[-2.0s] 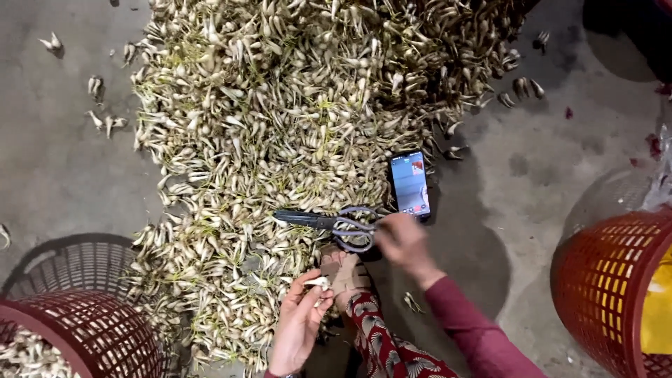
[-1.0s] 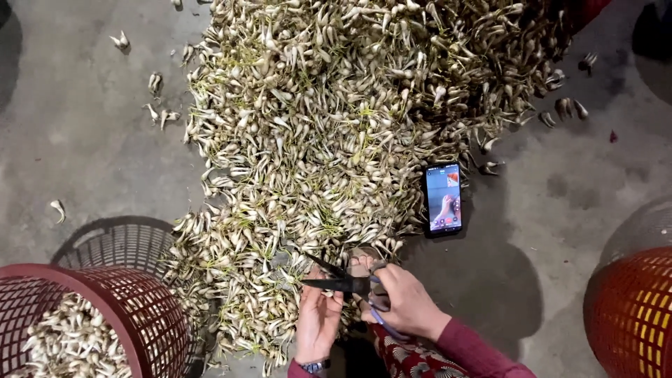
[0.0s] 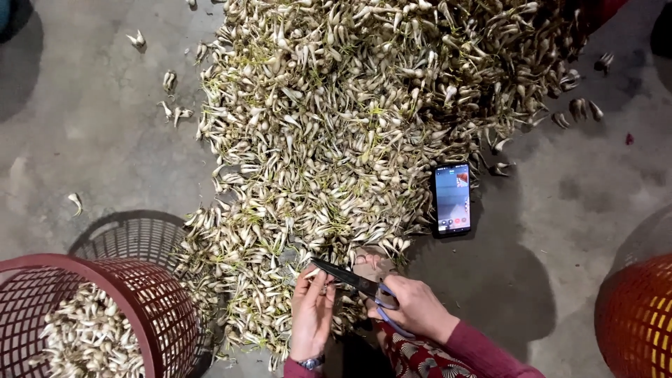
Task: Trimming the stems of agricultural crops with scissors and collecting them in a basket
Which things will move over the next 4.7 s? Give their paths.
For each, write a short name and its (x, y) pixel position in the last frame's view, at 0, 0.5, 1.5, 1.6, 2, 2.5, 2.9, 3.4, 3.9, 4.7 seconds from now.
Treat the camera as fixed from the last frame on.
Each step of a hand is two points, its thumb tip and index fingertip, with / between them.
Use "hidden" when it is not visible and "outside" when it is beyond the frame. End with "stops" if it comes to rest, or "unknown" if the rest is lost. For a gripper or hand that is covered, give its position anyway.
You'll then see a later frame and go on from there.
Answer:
scissors with purple handles: (362, 285) (367, 292) (371, 291) (373, 294) (381, 273) (371, 270) (354, 275) (340, 281) (345, 264) (340, 269)
small white bulb: (314, 273) (309, 285) (320, 291) (325, 288) hidden hidden hidden hidden hidden hidden
small white bulb: hidden hidden hidden hidden hidden (285, 221) (280, 253) (296, 267) hidden hidden
left hand: (319, 279)/(316, 264) (320, 286)/(316, 279) (332, 295)/(338, 290) (331, 298)/(336, 290) (91, 359)/(65, 357) (294, 231)/(286, 227) (277, 265)/(277, 252) (290, 278)/(290, 263) (226, 243)/(214, 244) (256, 263)/(253, 251)
right hand: (370, 312)/(391, 297) (375, 320)/(399, 301) (380, 321)/(401, 297) (387, 315)/(401, 302) (383, 298)/(401, 290) (372, 295)/(387, 291) (358, 298)/(365, 283) (346, 305)/(365, 292) (351, 288)/(368, 282) (350, 296)/(357, 278)

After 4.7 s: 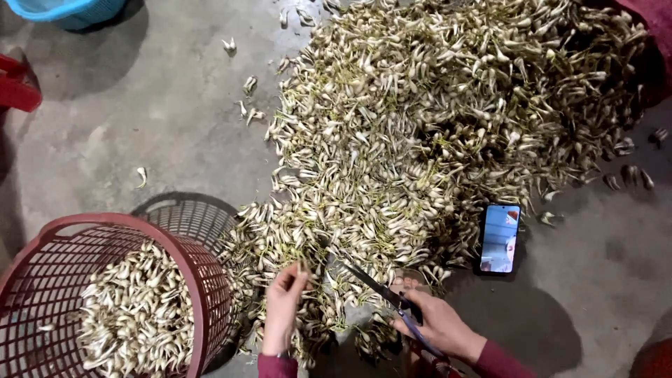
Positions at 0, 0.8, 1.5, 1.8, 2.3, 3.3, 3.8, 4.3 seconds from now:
scissors with purple handles: (391, 297) (395, 292) (360, 281) (375, 303) (369, 308) (374, 308) (382, 302) (405, 245)
small white bulb: (301, 266) (349, 297) (347, 303) (324, 303) (321, 302) (329, 297) (306, 294) hidden
left hand: (307, 276)/(304, 264) (349, 303)/(351, 289) (349, 312)/(345, 293) (328, 306)/(327, 291) (325, 310)/(324, 295) (326, 309)/(325, 290) (300, 302)/(298, 289) (304, 243)/(300, 231)
right hand: (396, 326)/(403, 309) (385, 318)/(398, 302) (369, 309)/(370, 291) (380, 333)/(395, 296) (373, 343)/(394, 306) (380, 338)/(401, 308) (385, 332)/(399, 308) (415, 280)/(440, 262)

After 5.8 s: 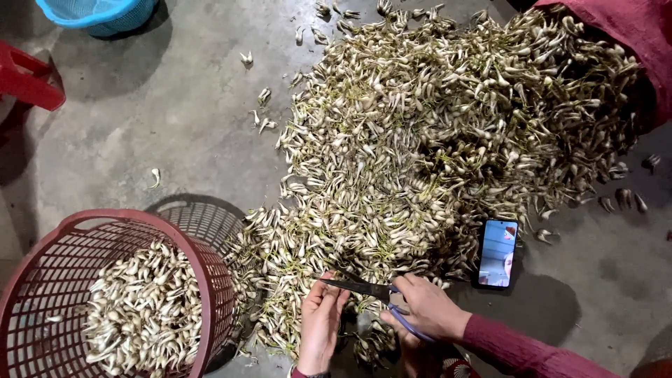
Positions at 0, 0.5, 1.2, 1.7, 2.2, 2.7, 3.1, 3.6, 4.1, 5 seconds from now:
scissors with purple handles: (380, 292) (382, 292) (408, 267) (419, 268) (409, 272) (379, 283) (397, 270) (384, 281) (393, 273) (385, 277)
small white bulb: hidden hidden hidden hidden (306, 252) (334, 281) hidden hidden hidden hidden
small white bulb: hidden hidden hidden hidden hidden hidden hidden hidden (278, 244) (330, 262)
right hand: (384, 315)/(400, 297) (392, 315)/(412, 305) (404, 289)/(422, 288) (412, 279)/(424, 281) (404, 290)/(422, 289) (384, 304)/(403, 290) (396, 290)/(416, 288) (386, 301)/(406, 292) (393, 295)/(414, 290) (392, 300)/(411, 291)

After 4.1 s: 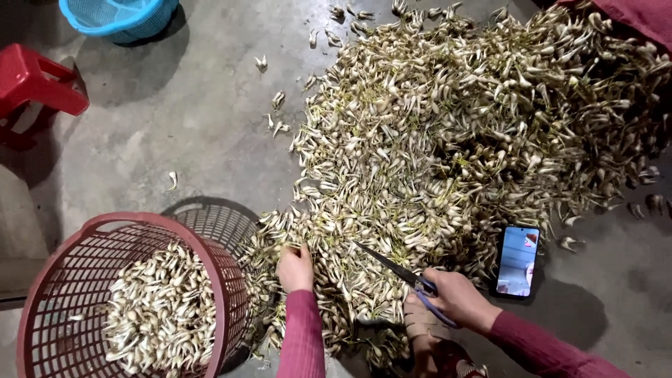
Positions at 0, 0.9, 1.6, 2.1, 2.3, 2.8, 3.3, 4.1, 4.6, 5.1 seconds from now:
scissors with purple handles: (408, 277) (401, 281) (423, 270) (414, 274) (411, 279) (396, 288) (415, 273) (400, 294) (395, 296) (417, 273)
small white bulb: (293, 245) (345, 264) hidden hidden hidden hidden hidden hidden hidden hidden
small white bulb: hidden hidden hidden (313, 240) (326, 257) (349, 286) hidden hidden hidden hidden
small white bulb: hidden hidden hidden hidden hidden hidden hidden (316, 263) (350, 285) hidden
left hand: (304, 246)/(295, 250) (343, 267)/(349, 269) (308, 261)/(303, 257) (318, 243)/(315, 245) (329, 261)/(336, 255) (356, 288)/(362, 289) (209, 282)/(187, 266) (319, 274)/(312, 253) (349, 290)/(354, 285) (340, 248)/(332, 239)
right hand: (409, 299)/(431, 295) (408, 305)/(427, 296) (419, 293)/(444, 289) (415, 296)/(436, 294) (412, 300)/(432, 293) (404, 314)/(418, 293) (416, 298)/(438, 291) (401, 313)/(418, 310) (395, 319)/(416, 309) (413, 296)/(435, 300)

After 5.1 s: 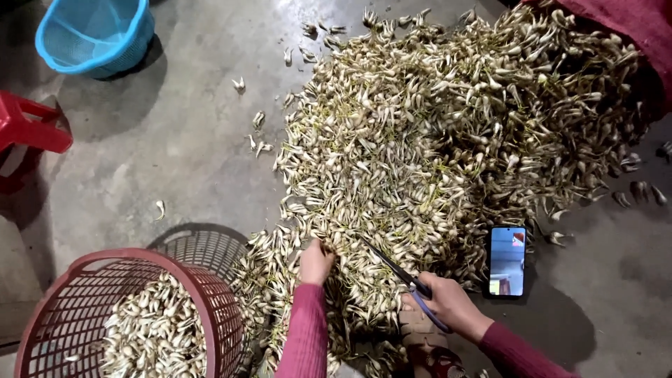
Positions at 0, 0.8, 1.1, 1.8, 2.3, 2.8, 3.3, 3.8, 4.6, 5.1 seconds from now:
scissors with purple handles: (405, 277) (389, 297) (391, 297) (406, 295) (384, 308) (401, 290) (392, 297) (373, 304) (392, 290) (385, 307)
small white bulb: hidden (335, 282) (350, 288) hidden hidden hidden hidden hidden hidden hidden
small white bulb: hidden hidden hidden (327, 257) (335, 295) hidden hidden hidden hidden hidden
small white bulb: hidden hidden hidden hidden hidden hidden (298, 264) (329, 300) hidden hidden
small white bulb: hidden hidden hidden hidden hidden hidden hidden hidden (296, 241) (315, 286)
left hand: (331, 257)/(323, 249) (336, 291)/(343, 279) (347, 291)/(352, 287) (325, 261)/(325, 259) (344, 301)/(347, 291) (169, 313)/(150, 316) (301, 275)/(300, 269) (332, 302)/(338, 291) (311, 259)/(302, 255) (307, 288)/(312, 277)
right hand: (403, 301)/(425, 302) (395, 320)/(416, 310) (391, 319)/(416, 311) (403, 310)/(418, 314) (384, 325)/(405, 321) (397, 308)/(410, 312) (392, 317)/(410, 317) (378, 326)/(395, 311) (392, 312)/(413, 311) (386, 326)/(403, 319)

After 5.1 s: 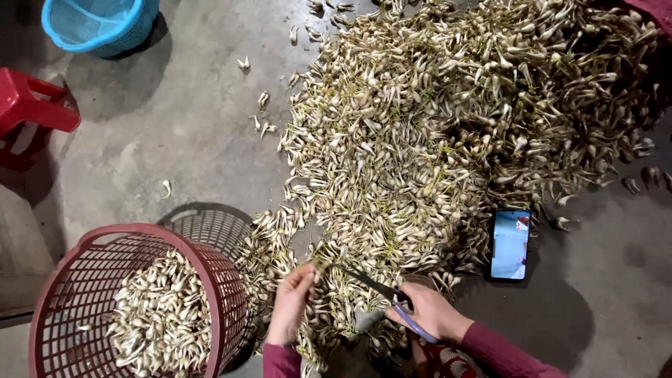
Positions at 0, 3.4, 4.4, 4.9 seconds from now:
scissors with purple handles: (387, 293) (371, 253) (452, 271) (448, 269)
handful of white bulbs: hidden (431, 229) (361, 259) hidden
left hand: (310, 272)/(315, 262) (448, 245)/(452, 227) (347, 241)/(340, 221) (367, 232)/(366, 236)
right hand: (388, 311)/(405, 305) (424, 277)/(429, 270) (448, 291)/(456, 297) (443, 288)/(456, 295)

